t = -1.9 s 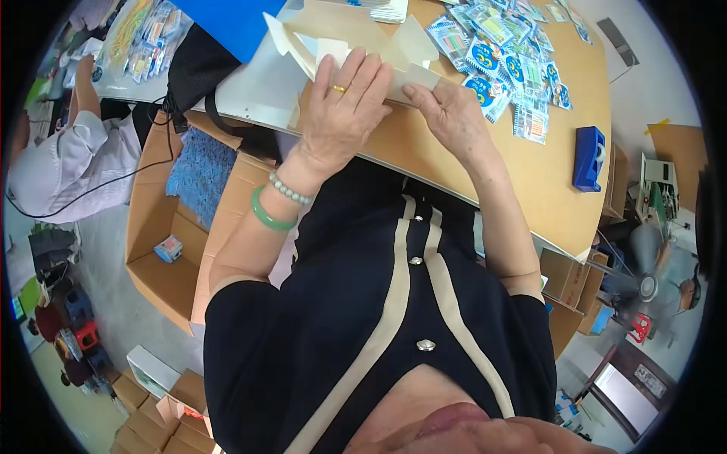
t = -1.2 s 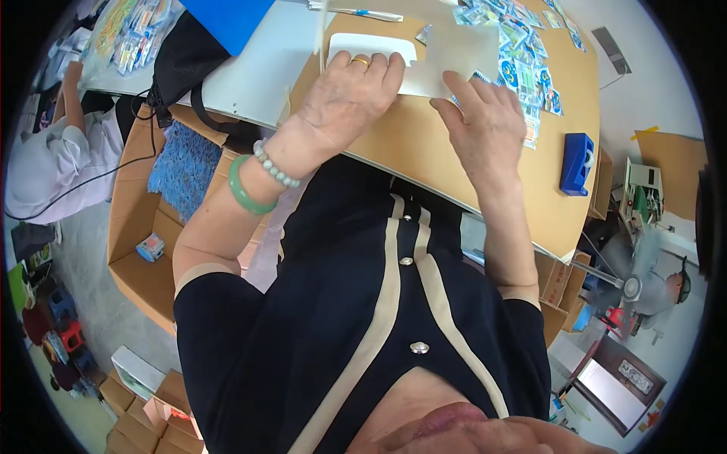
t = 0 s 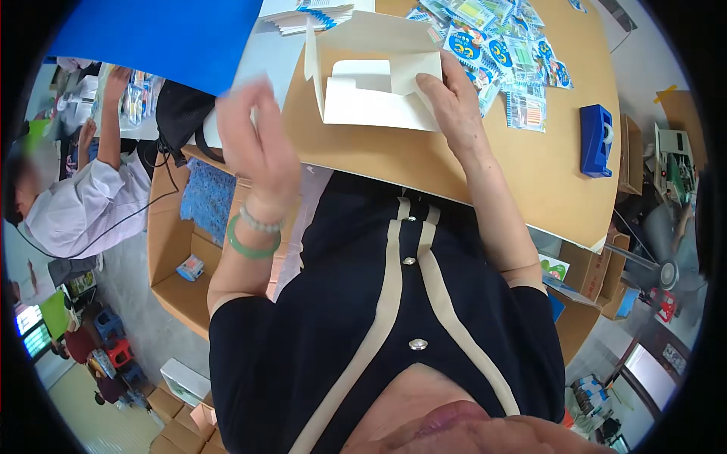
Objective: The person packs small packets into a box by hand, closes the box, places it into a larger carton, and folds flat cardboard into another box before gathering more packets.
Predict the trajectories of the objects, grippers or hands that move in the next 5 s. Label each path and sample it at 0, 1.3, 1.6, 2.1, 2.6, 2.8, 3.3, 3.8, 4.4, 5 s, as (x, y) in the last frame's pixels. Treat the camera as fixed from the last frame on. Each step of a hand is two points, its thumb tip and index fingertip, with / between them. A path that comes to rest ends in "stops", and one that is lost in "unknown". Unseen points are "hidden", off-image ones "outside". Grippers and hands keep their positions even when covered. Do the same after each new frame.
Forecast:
small white and blue cardboard box: (377, 82) (369, 102) (369, 106) (320, 84) (286, 62) (276, 52) stops
stack of small blue packets: hidden hidden hidden hidden hidden hidden hidden (463, 105) (436, 101) (431, 122)
left hand: (272, 98)/(264, 77) (346, 54)/(351, 58) (332, 68)/(336, 70) (345, 208)/(328, 182) (281, 98)/(254, 71) (253, 88)/(236, 79) (423, 120)/(420, 115) (462, 114)/(442, 88) (437, 104)/(427, 96) (433, 124)/(427, 113)
right hand: (420, 78)/(421, 51) (391, 84)/(387, 56) (457, 74)/(458, 65) (405, 91)/(393, 51) (330, 89)/(334, 58) (315, 83)/(326, 53) (491, 87)/(493, 78) (513, 123)/(536, 103) (520, 172)/(526, 152) (446, 127)/(451, 122)

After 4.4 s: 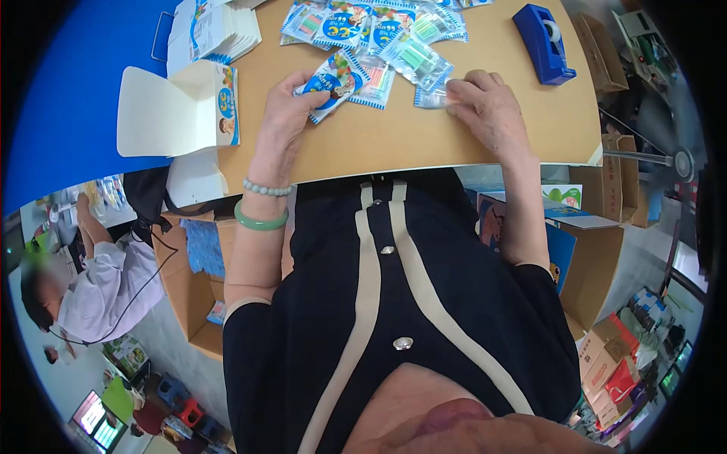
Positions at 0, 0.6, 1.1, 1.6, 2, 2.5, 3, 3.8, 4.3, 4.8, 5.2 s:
stack of small blue packets: (332, 83) (336, 105) (324, 111) (320, 114) (323, 112) (321, 115) (313, 125) (311, 111) (298, 101) (304, 93) (284, 93)
small packet with green sticks: (417, 61) (417, 61) (403, 75) (330, 95) (324, 106) (324, 110) (317, 120) hidden hidden hidden hidden
small packet with pink sticks: (374, 84) (374, 84) (374, 84) (374, 84) (363, 82) (370, 102) (370, 138) (308, 106) (298, 96) hidden hidden
left hand: (332, 85)/(322, 82) (337, 106)/(329, 98) (323, 100)/(315, 94) (319, 98)/(310, 89) (315, 98)/(303, 86) (314, 102)/(307, 83) (307, 112)/(301, 91) (302, 95)/(285, 80) (287, 82)/(271, 72) (291, 76)/(274, 68) (283, 71)/(262, 65)
right hand: (460, 111)/(457, 87) (351, 102)/(356, 95) (409, 88)/(404, 67) (336, 114)/(334, 99) (370, 93)/(364, 75) (378, 146)/(375, 117) (390, 167)/(378, 153) (331, 111)/(322, 83) (372, 44)/(365, 26) (320, 35)/(319, 29) (298, 96)/(307, 87)

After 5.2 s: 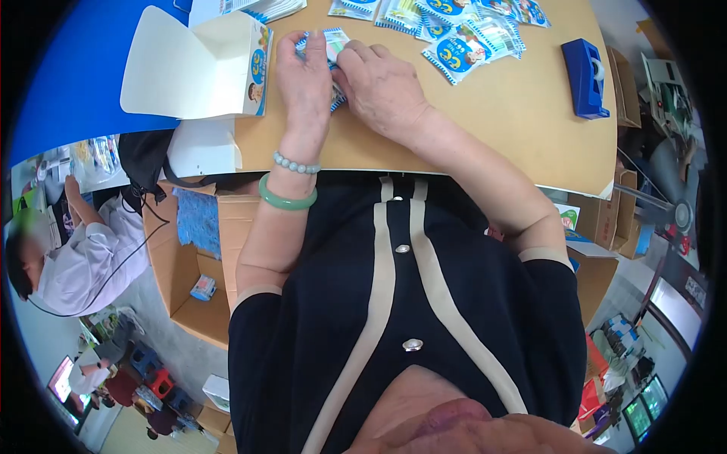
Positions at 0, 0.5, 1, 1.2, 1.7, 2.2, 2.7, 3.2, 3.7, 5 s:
stack of small blue packets: (329, 68) (340, 67) (341, 67) (340, 69) (339, 67) (339, 70) (343, 67) (344, 65) (350, 63) (359, 63)
left hand: (333, 43)/(307, 32) (334, 45)/(307, 33) (331, 52)/(306, 39) (333, 53)/(308, 40) (332, 54)/(306, 41) (336, 48)/(312, 37) (339, 49)/(311, 30) (340, 42)/(313, 29) (345, 46)/(320, 35) (349, 46)/(328, 30)
right hand: (347, 75)/(359, 68) (353, 3)/outside (400, 24)/(397, 19) (395, 23)/(392, 19) (414, 20)/(415, 15) (355, 76)/(355, 62) (380, 15)/(378, 1) (367, 56)/(375, 49) (410, 27)/(419, 20) (397, 24)/(403, 21)

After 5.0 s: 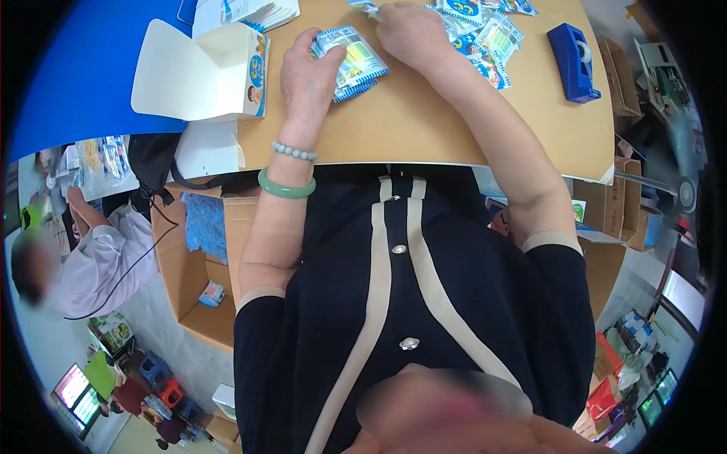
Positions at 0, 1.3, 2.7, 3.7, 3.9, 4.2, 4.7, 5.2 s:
stack of small blue packets: (350, 64) (374, 66) (394, 60) (389, 62) (389, 62) (389, 62) (368, 60) (371, 62)
left hand: (339, 48)/(319, 35) (371, 57)/(355, 38) (400, 36)/(388, 30) (385, 45)/(360, 26) (379, 46)/(354, 27) (383, 45)/(354, 27) (376, 44)/(342, 23) (367, 50)/(340, 26)
right hand: (382, 24)/(388, 22) (468, 90)/(471, 90) (411, 98)/(416, 67) (508, 67)/(511, 50) (510, 54)/(515, 46) (510, 53)/(513, 42) (396, 80)/(396, 60) (461, 37)/(468, 36)

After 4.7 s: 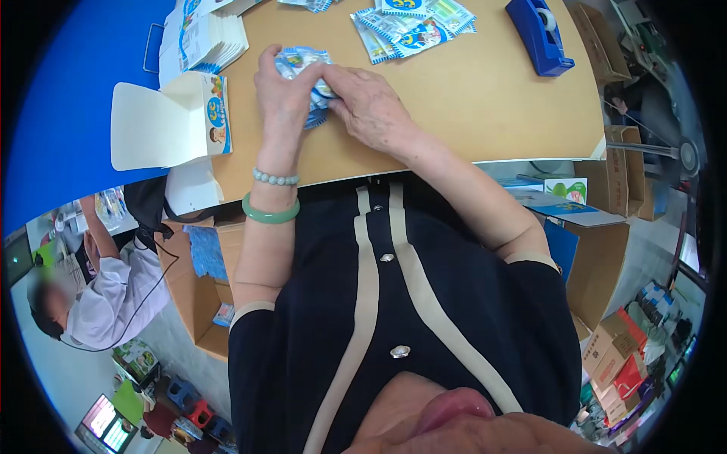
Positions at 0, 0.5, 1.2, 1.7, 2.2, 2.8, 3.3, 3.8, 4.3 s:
stack of small blue packets: (310, 82) (319, 81) (317, 79) (327, 77) (326, 77) (325, 77) (318, 77) (329, 76) (318, 77)
left hand: (316, 64)/(284, 49) (311, 71)/(283, 52) (325, 67)/(285, 47) (326, 72)/(284, 48) (327, 75)/(283, 52) (319, 73)/(276, 50) (329, 63)/(289, 42) (330, 70)/(288, 45) (327, 59)/(290, 43)
right hand: (338, 97)/(334, 76) (406, 34)/(414, 31) (351, 92)/(347, 86) (435, 52)/(441, 46) (451, 63)/(456, 59) (451, 39)/(457, 39) (335, 70)/(329, 68) (396, 21)/(402, 17) (341, 80)/(348, 64)

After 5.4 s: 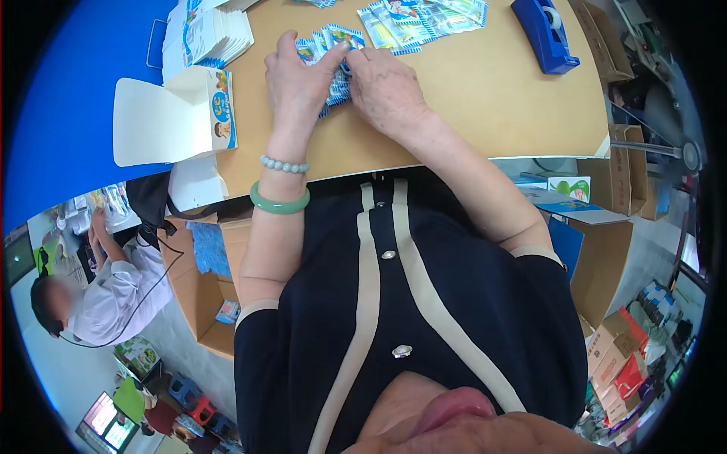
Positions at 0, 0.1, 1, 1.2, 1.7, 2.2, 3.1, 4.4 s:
stack of small blue packets: (332, 68) (334, 67) (340, 68) (340, 67) (314, 75) (320, 73) (191, 109) (187, 138)
left hand: (340, 51)/(292, 34) (343, 52)/(295, 33) (338, 65)/(296, 35) (336, 68)/(294, 36) (293, 55)/(280, 49) (317, 56)/(305, 61) (159, 114)/(167, 110) (180, 129)/(183, 121)
right hand: (359, 75)/(356, 63) (359, 76)/(358, 63) (373, 53)/(372, 43) (428, 21)/(435, 11) (346, 60)/(360, 55) (333, 64)/(349, 59) (178, 126)/(185, 119) (185, 131)/(181, 133)

